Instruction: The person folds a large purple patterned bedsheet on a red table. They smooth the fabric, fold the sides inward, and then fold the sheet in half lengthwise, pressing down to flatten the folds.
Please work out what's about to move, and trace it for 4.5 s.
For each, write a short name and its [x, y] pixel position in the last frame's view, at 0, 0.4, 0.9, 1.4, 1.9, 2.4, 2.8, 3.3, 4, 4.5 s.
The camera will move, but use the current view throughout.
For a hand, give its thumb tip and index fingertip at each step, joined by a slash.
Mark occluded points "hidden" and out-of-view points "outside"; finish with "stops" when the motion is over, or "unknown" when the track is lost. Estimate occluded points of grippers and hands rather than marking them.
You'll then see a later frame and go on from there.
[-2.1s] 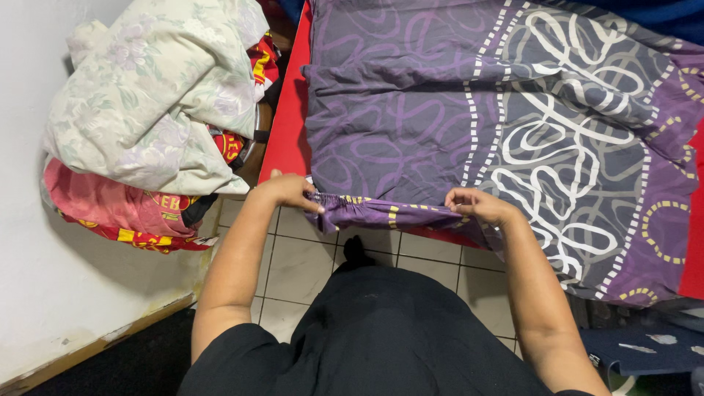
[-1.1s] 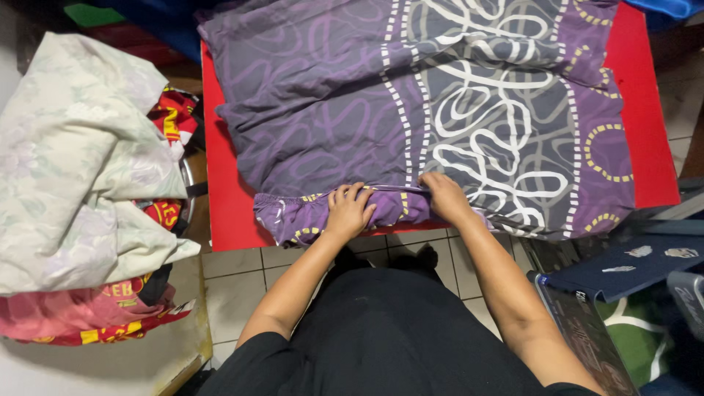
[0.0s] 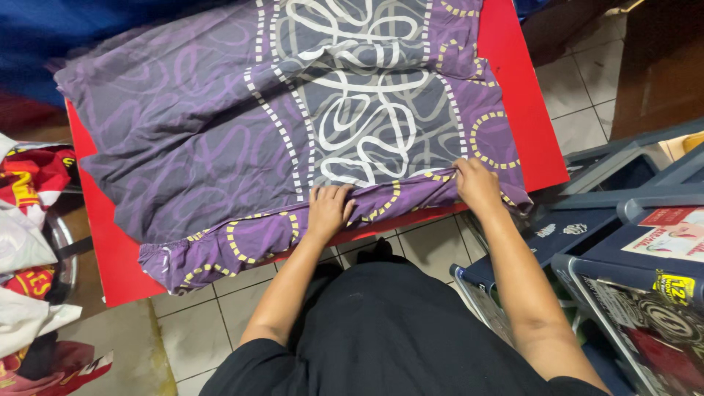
purple patterned bedsheet: [303, 137] [298, 132] [298, 125] [300, 128] [301, 133] [313, 126] [320, 128] [318, 127] [301, 134] [295, 137]
left hand: [354, 202]/[349, 188] [351, 181]/[347, 180] [352, 181]/[347, 180] [349, 176]/[343, 177] [348, 171]/[337, 174] [364, 170]/[350, 168] [350, 164]/[340, 160] [359, 222]/[363, 194] [290, 243]/[298, 218] [240, 268]/[247, 243]
right hand: [459, 172]/[457, 165] [494, 192]/[490, 189] [536, 160]/[529, 155] [520, 194]/[523, 172] [537, 153]/[544, 150] [484, 167]/[486, 159] [479, 157]/[477, 151] [445, 192]/[416, 173] [420, 210]/[394, 186] [365, 209]/[337, 201]

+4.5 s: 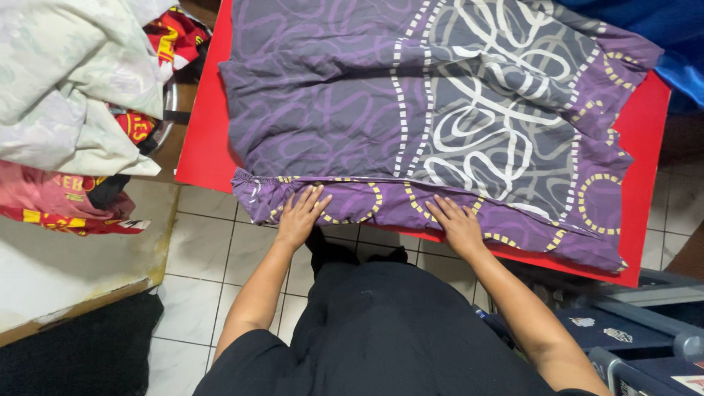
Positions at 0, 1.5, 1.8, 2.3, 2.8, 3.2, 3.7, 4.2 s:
purple patterned bedsheet: [429, 126] [426, 81] [428, 73] [417, 71] [405, 71] [411, 80] stops
left hand: [309, 214]/[330, 195] [263, 96]/[261, 84] [254, 118]/[250, 108] [230, 128]/[226, 132] [251, 148]/[243, 147] [201, 125]/[204, 121] [219, 124]/[212, 123] [225, 144]/[210, 142]
right hand: [450, 224]/[429, 202] [474, 134]/[466, 125] [441, 131]/[443, 130] [384, 112]/[384, 95] [373, 126]/[375, 114] [399, 132]/[406, 120] [389, 147]/[391, 136] [392, 159]/[397, 144]

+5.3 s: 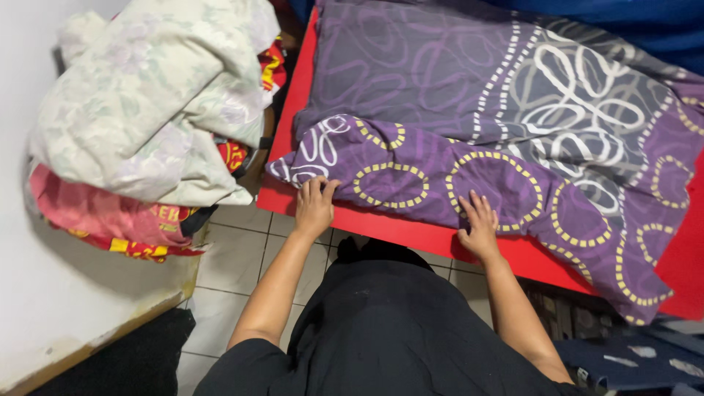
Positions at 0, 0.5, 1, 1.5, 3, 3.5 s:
purple patterned bedsheet: [495, 143] [501, 148] [510, 135] [484, 126] [475, 129] [486, 139]
left hand: [326, 200]/[336, 181] [322, 199]/[343, 186] [295, 178]/[287, 172] [282, 162]/[285, 155] [277, 163]/[270, 158] [338, 172]/[338, 148]
right hand: [464, 230]/[462, 199] [510, 242]/[498, 213] [405, 163]/[395, 149] [358, 120]/[357, 125] [357, 118]/[355, 108] [413, 156]/[414, 141]

